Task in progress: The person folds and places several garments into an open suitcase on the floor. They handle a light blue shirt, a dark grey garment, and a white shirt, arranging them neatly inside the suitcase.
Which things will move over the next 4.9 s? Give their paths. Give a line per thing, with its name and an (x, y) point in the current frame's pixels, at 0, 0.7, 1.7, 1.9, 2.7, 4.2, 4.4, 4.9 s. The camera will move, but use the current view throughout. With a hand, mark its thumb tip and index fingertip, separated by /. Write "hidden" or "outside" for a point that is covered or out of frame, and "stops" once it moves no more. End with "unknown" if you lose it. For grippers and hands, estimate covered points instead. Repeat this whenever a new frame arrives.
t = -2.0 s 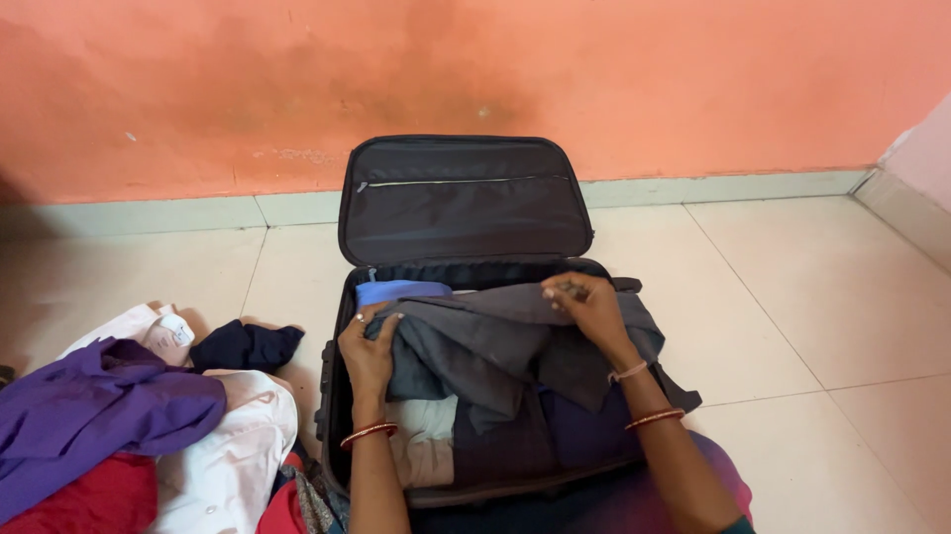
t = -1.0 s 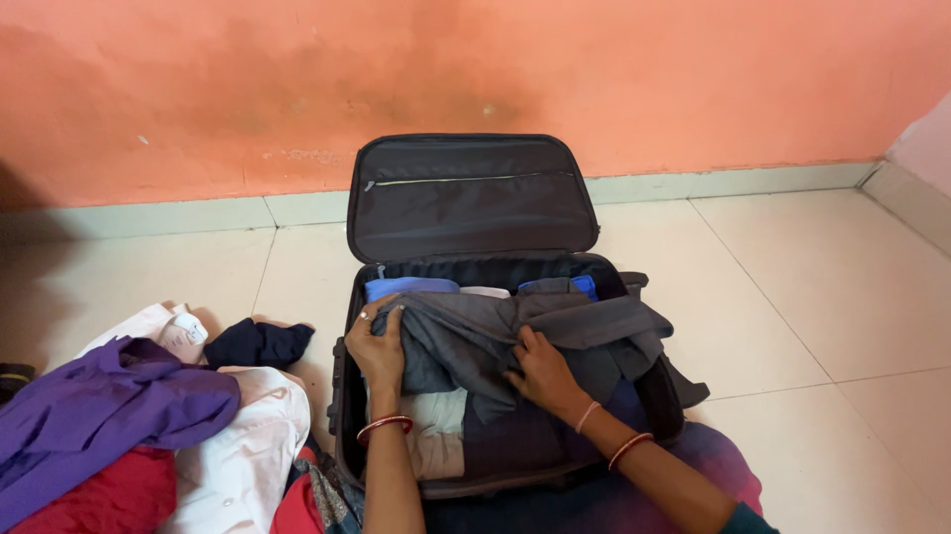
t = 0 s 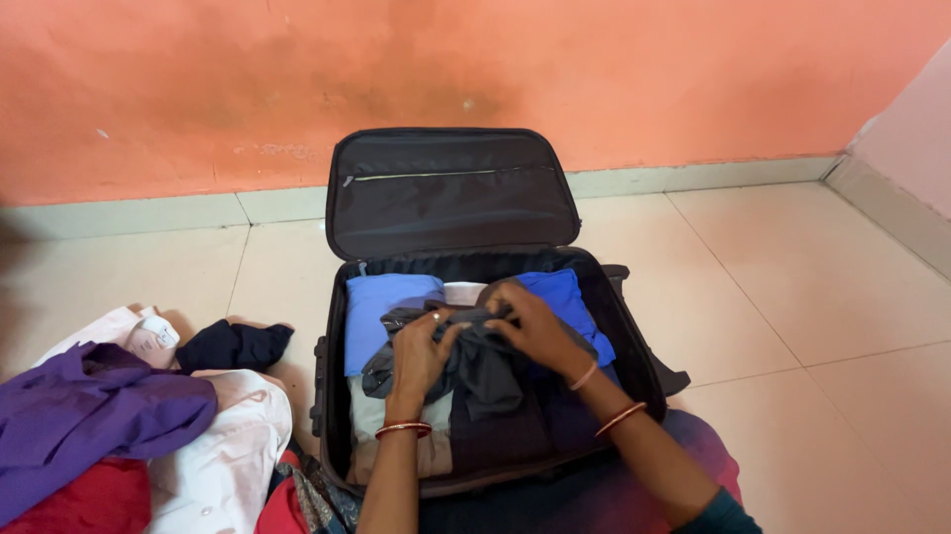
dark grey trousers: (478, 353) (491, 340) (480, 332) (526, 289) (556, 327) (484, 330) (472, 336) (466, 334)
left hand: (460, 326)/(451, 315) (432, 311)/(423, 299) (429, 302)/(421, 291) (459, 275)/(444, 261) (405, 344)/(395, 295) (270, 286)/(281, 259) (282, 318)/(273, 343) (272, 335)/(294, 343)
right hand: (491, 327)/(499, 311) (626, 310)/(621, 290) (637, 303)/(622, 288) (726, 231)/(710, 206) (787, 215)/(781, 212) (744, 276)/(764, 279) (687, 320)/(684, 354) (647, 327)/(629, 333)

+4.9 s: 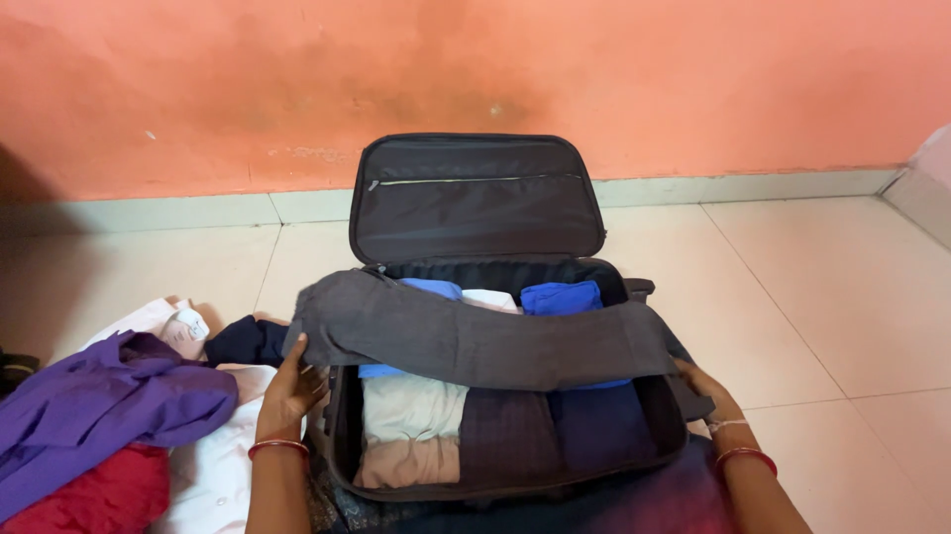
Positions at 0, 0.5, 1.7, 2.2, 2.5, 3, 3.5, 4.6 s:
dark grey trousers: (487, 344) (502, 343) (557, 349) (554, 351) (522, 339) (509, 344) (509, 342) (502, 350)
left hand: (299, 336)/(320, 344) (312, 297)/(318, 290) (531, 376)/(518, 330) (439, 318)/(429, 310) (377, 320)/(365, 315) (375, 322)/(360, 319) (362, 320)/(350, 319) (355, 319)/(347, 323)
right hand: (678, 346)/(658, 351) (733, 308)/(730, 299) (679, 284)/(666, 274) (702, 294)/(685, 280) (675, 302)/(682, 297) (677, 302)/(699, 294) (705, 279)/(702, 271) (678, 282)/(689, 279)

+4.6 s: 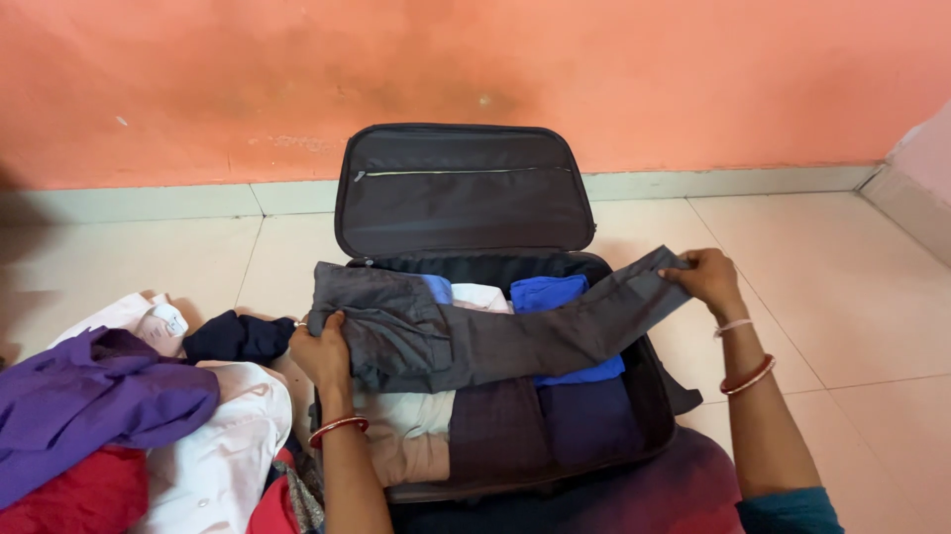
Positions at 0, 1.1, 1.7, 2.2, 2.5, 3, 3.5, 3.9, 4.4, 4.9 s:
dark grey trousers: (487, 344) (463, 339) (508, 356) (524, 349) (519, 353) (501, 361) stops
left hand: (337, 312)/(328, 316) (346, 308)/(338, 306) (418, 349)/(390, 325) (530, 365)/(490, 332) (499, 346)/(477, 322) (461, 339)/(466, 328) (461, 338)/(466, 332) (480, 347)/(474, 328) (488, 356)/(480, 331) (525, 385)/(498, 345)
right hand: (663, 276)/(674, 273) (584, 321)/(583, 318) (615, 306)/(627, 300) (625, 307)/(636, 304) (626, 307)/(636, 303) (624, 313)/(646, 292) (572, 363)/(573, 347) (534, 405)/(527, 360) (547, 367)/(540, 337) (596, 350)/(618, 336)

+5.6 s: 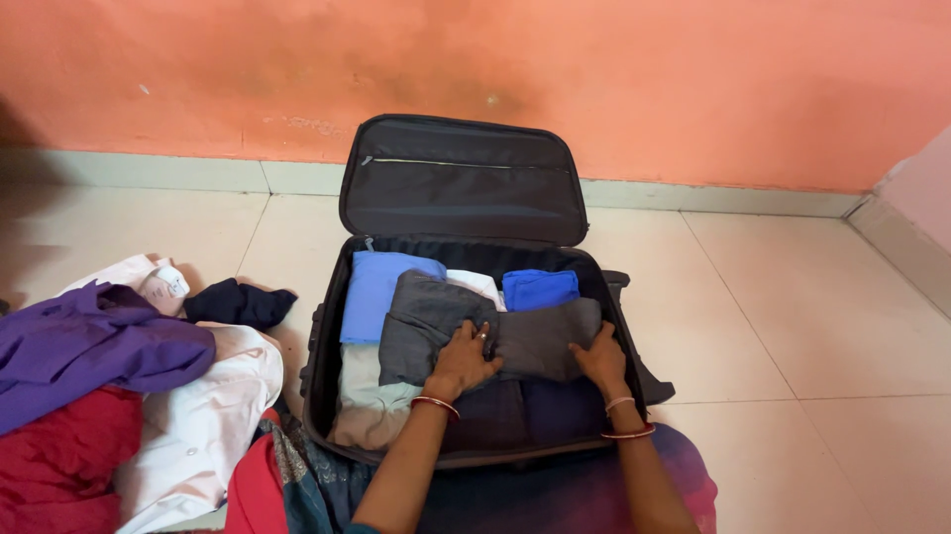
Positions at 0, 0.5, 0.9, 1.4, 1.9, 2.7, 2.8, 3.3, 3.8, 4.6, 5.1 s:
dark grey trousers: (492, 334) (496, 334) (472, 338) (454, 338) (433, 331) (445, 320) (449, 314) (515, 260) (484, 304) stops
left hand: (500, 361)/(484, 325) (495, 359)/(482, 323) (458, 300)/(460, 323) (426, 319)/(413, 303) (396, 319)/(372, 299) (427, 305)/(422, 297) (443, 301)/(439, 291) (447, 179)/(462, 156) (470, 320)/(453, 303) (481, 308)/(472, 278) (480, 308)/(474, 278)
right hand: (574, 344)/(605, 322) (599, 325)/(620, 306) (550, 286)/(566, 257) (505, 313)/(513, 308) (472, 331)/(478, 303) (474, 319)/(489, 291) (477, 321)/(506, 273) (547, 258)/(553, 222) (502, 299)/(507, 291) (481, 307)/(481, 281) (481, 301)/(482, 278)

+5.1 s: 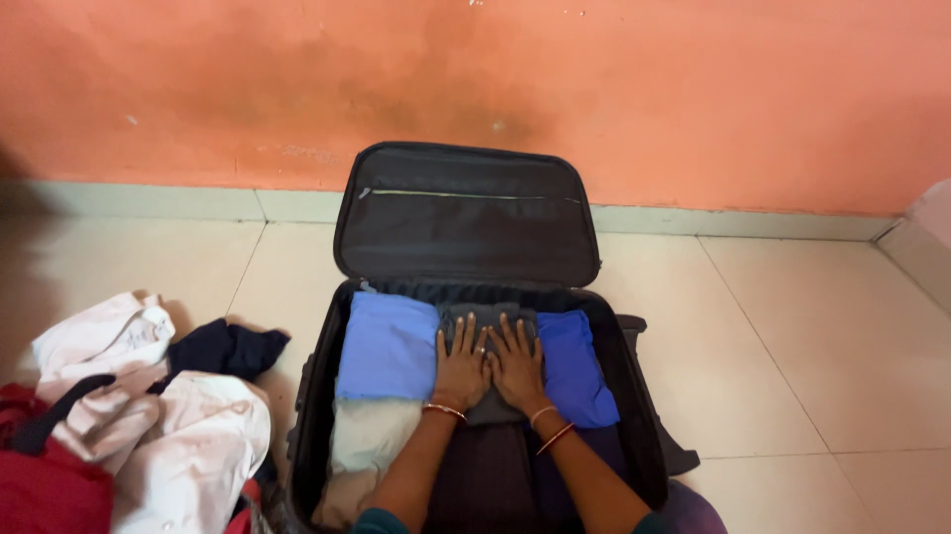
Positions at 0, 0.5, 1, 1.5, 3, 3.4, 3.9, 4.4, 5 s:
white collared shirt: (195, 449) (195, 449) (195, 449) (195, 449) (207, 450) (221, 411) (507, 301) (482, 347) (497, 349)
left hand: (488, 361)/(482, 326) (431, 353)/(394, 319) (437, 375)/(400, 334) (434, 408)/(406, 363) (197, 505)/(166, 482) (151, 454)/(145, 435) (432, 345)/(433, 338) (405, 361)/(431, 378) (447, 371)/(448, 360)
right hand: (490, 353)/(491, 326) (449, 372)/(465, 331) (446, 398)/(458, 351) (435, 425)/(450, 373) (399, 471)/(389, 461) (402, 467)/(393, 457) (430, 456)/(432, 426) (581, 351)/(570, 349) (563, 375)/(557, 367)

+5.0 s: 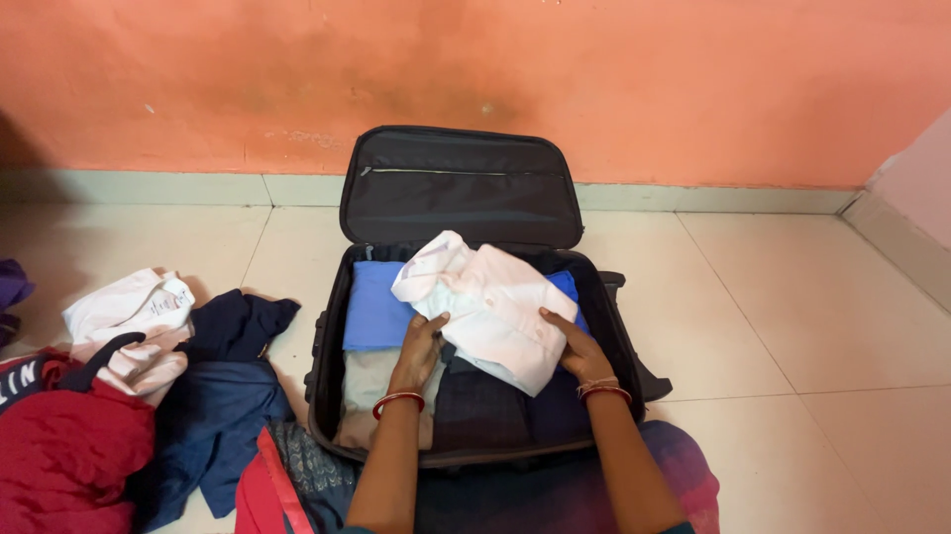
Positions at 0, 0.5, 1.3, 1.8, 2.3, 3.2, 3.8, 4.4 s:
white collared shirt: (490, 309) (567, 196) (497, 328) stops
left hand: (447, 315)/(447, 307) (416, 302)/(417, 285) (472, 333)/(452, 320) (486, 335)/(499, 355) (471, 343)/(455, 328) (484, 325)/(480, 329) (409, 299)/(387, 294) (345, 290)/(326, 273)
right hand: (546, 314)/(542, 312) (605, 196)/(604, 184) (516, 322)/(529, 309) (537, 298)/(542, 299) (498, 340)/(513, 294) (510, 312)/(503, 311) (630, 303)/(606, 289) (623, 305)/(644, 297)

